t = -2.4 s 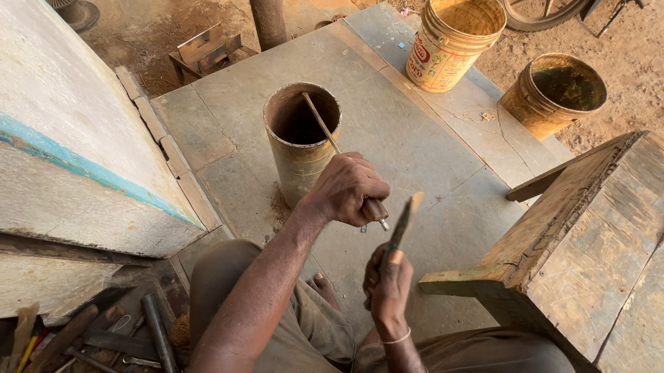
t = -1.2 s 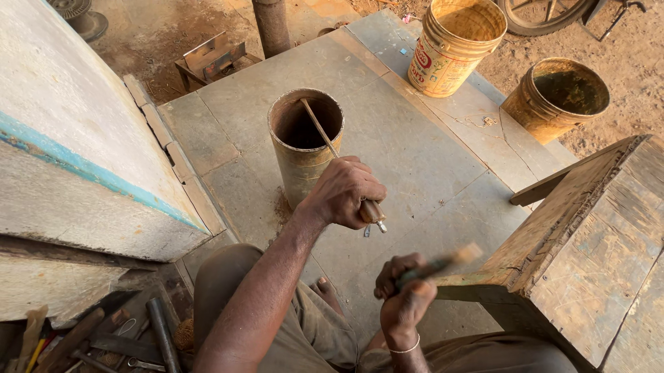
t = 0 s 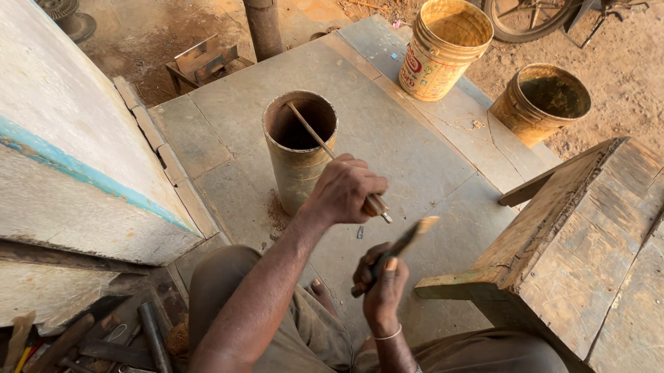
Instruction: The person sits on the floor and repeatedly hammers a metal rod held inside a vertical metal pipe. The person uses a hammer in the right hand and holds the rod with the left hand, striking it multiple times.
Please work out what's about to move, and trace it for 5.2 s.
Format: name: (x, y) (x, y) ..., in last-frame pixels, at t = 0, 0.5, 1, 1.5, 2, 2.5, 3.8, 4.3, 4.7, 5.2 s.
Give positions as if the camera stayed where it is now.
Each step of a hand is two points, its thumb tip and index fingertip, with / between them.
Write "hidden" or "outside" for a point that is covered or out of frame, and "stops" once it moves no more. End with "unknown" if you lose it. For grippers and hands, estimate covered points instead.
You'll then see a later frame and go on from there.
long wooden-handled screwdriver: (337, 161) (479, 278) (457, 251) (463, 257) (444, 260) (416, 256) (356, 163) (352, 163) stops
flat teal metal striking bar: (394, 253) (429, 255) (469, 258) (474, 265) (456, 264) (425, 257) (478, 253) (464, 255) (410, 242) (453, 250)
wide rusty metal pipe: (301, 155) (301, 155) (320, 163) (326, 163) (311, 168) (313, 159) stops
left hand: (378, 190)/(371, 199) (543, 283)/(564, 254) (319, 172)/(316, 143) (315, 155)/(308, 154) (347, 147)/(330, 150) (435, 239)/(427, 226) (418, 188)/(400, 189) (412, 180)/(396, 187) (407, 182)/(396, 186) (403, 182)/(393, 188)
right hand: (391, 260)/(371, 264) (458, 225)/(446, 224) (468, 250)/(439, 249) (469, 256)/(445, 256) (448, 256)/(428, 257) (413, 255)/(403, 262) (478, 252)/(466, 229) (452, 254)/(425, 241) (428, 252)/(402, 249) (449, 255)/(421, 250)

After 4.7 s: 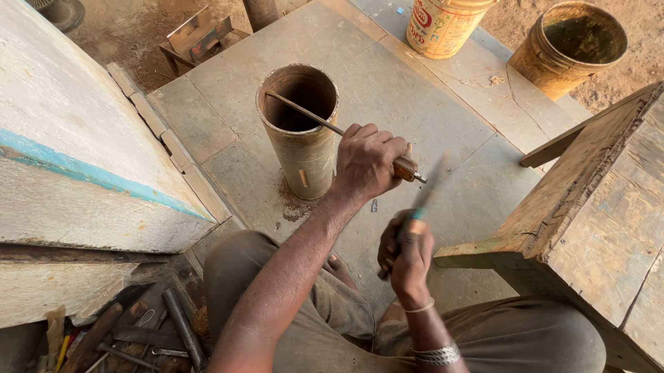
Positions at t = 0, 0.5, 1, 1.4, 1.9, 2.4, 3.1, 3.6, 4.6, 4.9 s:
flat teal metal striking bar: (413, 220) (460, 226) (413, 217) (445, 221) (409, 215) (452, 233) (448, 236) (409, 220) (410, 229) (399, 225)
left hand: (408, 153)/(395, 159) (404, 154)/(392, 161) (401, 154)/(391, 161) (399, 154)/(389, 164) (397, 156)/(386, 164) (394, 154)/(380, 167) (389, 158)/(380, 166) (393, 155)/(382, 165) (387, 159)/(377, 172) (387, 160)/(376, 172)
right hand: (432, 230)/(404, 227) (455, 233)/(425, 228) (427, 219)/(405, 225) (443, 230)/(417, 227) (424, 227)/(403, 230) (436, 239)/(415, 234) (429, 238)/(404, 237) (412, 227)/(397, 236) (410, 234)/(394, 240) (400, 234)/(387, 242)

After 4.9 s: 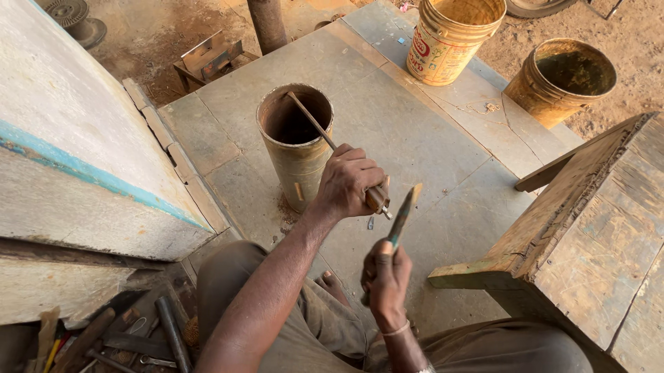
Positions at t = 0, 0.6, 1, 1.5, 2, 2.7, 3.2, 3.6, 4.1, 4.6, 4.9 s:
flat teal metal striking bar: (392, 241) (412, 280) (386, 242) (426, 254) (382, 243) (397, 245) (419, 248) (438, 263) (384, 240) (384, 259) (386, 253)
right hand: (393, 250)/(381, 258) (387, 263)/(379, 264) (388, 253)/(376, 260) (415, 266)/(394, 262) (401, 264)/(380, 264) (406, 264)/(383, 261) (420, 256)/(393, 255) (430, 268)/(400, 258) (399, 255)/(378, 259) (379, 263)/(365, 263) (389, 262)/(374, 263)

